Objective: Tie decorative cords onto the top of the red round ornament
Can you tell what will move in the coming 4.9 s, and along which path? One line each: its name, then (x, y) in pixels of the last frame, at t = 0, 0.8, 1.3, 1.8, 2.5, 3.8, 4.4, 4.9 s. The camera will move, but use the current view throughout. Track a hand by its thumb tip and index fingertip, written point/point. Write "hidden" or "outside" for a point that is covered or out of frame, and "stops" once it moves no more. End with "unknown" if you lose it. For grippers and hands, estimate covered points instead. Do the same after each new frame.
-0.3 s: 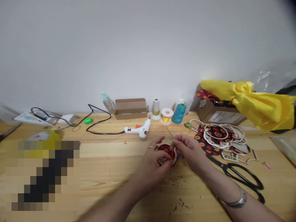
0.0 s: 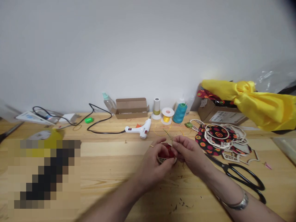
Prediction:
thin green decorative cord: (171, 140) (167, 143) (166, 144) (163, 142) (164, 141) (169, 142) (174, 139) (172, 139)
left hand: (173, 158)/(173, 156) (171, 150)/(173, 154) (170, 151)/(172, 155) (165, 145)/(165, 146) (165, 146)/(165, 147) (170, 149)/(171, 153) (165, 150)/(168, 151) (168, 153)/(168, 145)
right hand: (171, 142)/(175, 149) (167, 147)/(169, 151) (166, 147)/(168, 150) (169, 149)/(169, 153) (171, 144)/(169, 147) (167, 148)/(171, 150) (175, 140)/(177, 145) (169, 145)/(175, 149)

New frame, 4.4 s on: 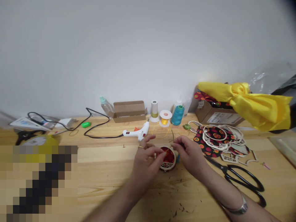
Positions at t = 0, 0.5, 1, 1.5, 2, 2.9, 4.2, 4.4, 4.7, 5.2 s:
thin green decorative cord: (173, 142) (170, 142) (168, 145) (167, 148) (162, 145) (167, 145) (167, 145) (170, 149) (171, 146) (165, 145)
left hand: (164, 153)/(166, 154) (166, 157)/(166, 149) (167, 156)/(172, 157) (170, 157)/(171, 159) (164, 149)/(165, 150) (168, 153)/(166, 158) (170, 155)/(171, 158) (171, 158)/(172, 161) (170, 156)/(171, 159) (168, 154)/(171, 159)
right hand: (173, 143)/(175, 148) (168, 149)/(173, 153) (166, 152)/(171, 155) (166, 154)/(170, 156) (169, 152)/(170, 157) (164, 151)/(165, 152) (166, 150)/(168, 155) (171, 145)/(173, 151) (174, 136)/(174, 143) (164, 151)/(164, 153)

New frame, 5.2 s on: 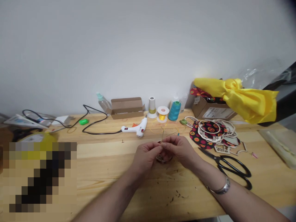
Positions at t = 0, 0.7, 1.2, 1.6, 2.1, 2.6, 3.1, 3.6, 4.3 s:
right hand: (161, 144)/(162, 146) (163, 144)/(165, 146) (163, 146)/(162, 147) (164, 144)/(164, 146) (166, 141)/(166, 145) (167, 137)/(169, 143) (165, 140)/(169, 145) (163, 143)/(165, 148) (162, 143)/(165, 147)

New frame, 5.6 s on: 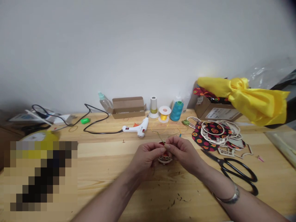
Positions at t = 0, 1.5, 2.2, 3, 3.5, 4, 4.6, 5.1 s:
thin green decorative cord: (163, 142) (160, 141) (166, 140) (166, 139) (166, 141) (170, 138) (171, 137) (168, 139)
left hand: (166, 149)/(167, 151) (163, 143)/(162, 145) (168, 149)/(170, 150) (168, 148)/(169, 150) (167, 147)/(168, 151) (163, 145)/(164, 150) (169, 156)/(168, 157) (168, 148)/(171, 147)
right hand: (164, 144)/(167, 148) (167, 151)/(166, 156) (164, 144)/(168, 147) (165, 143)/(169, 147) (164, 146)/(168, 149) (171, 139)/(173, 144) (168, 141)/(173, 145) (166, 146)/(170, 150)

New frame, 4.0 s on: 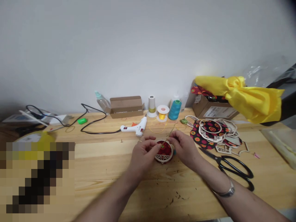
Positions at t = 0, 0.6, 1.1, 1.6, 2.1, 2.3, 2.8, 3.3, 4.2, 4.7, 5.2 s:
thin green decorative cord: (168, 137) (169, 136) (167, 138) (167, 137) (164, 139) (160, 139) (158, 141) (160, 136) (166, 138) stops
left hand: (161, 144)/(162, 149) (167, 155)/(166, 156) (166, 147)/(169, 146) (166, 148)/(167, 150) (166, 148)/(166, 151) (163, 144)/(164, 146) (159, 141)/(159, 142) (160, 142)/(160, 142) (165, 147)/(168, 147) (166, 146)/(168, 147) (164, 146)/(166, 147)
right hand: (170, 138)/(171, 142) (166, 140)/(171, 144) (164, 145)/(168, 149) (164, 147)/(167, 150) (162, 148)/(165, 148) (164, 143)/(163, 148) (161, 160)/(161, 163) (166, 145)/(164, 146) (164, 142)/(167, 146) (165, 142)/(168, 145) (162, 144)/(166, 146)

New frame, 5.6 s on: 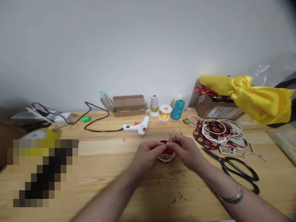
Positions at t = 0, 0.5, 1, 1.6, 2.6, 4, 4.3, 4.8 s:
left hand: (167, 145)/(170, 147) (165, 147)/(166, 149) (172, 156)/(170, 159) (168, 147)/(171, 147) (168, 147)/(168, 149) (167, 144)/(169, 147) stops
right hand: (168, 143)/(171, 147) (172, 137)/(174, 143) (169, 141)/(174, 144) (168, 145)/(170, 149) (166, 146)/(166, 147) (164, 143)/(166, 144) (166, 142)/(169, 146) (168, 141)/(171, 145)

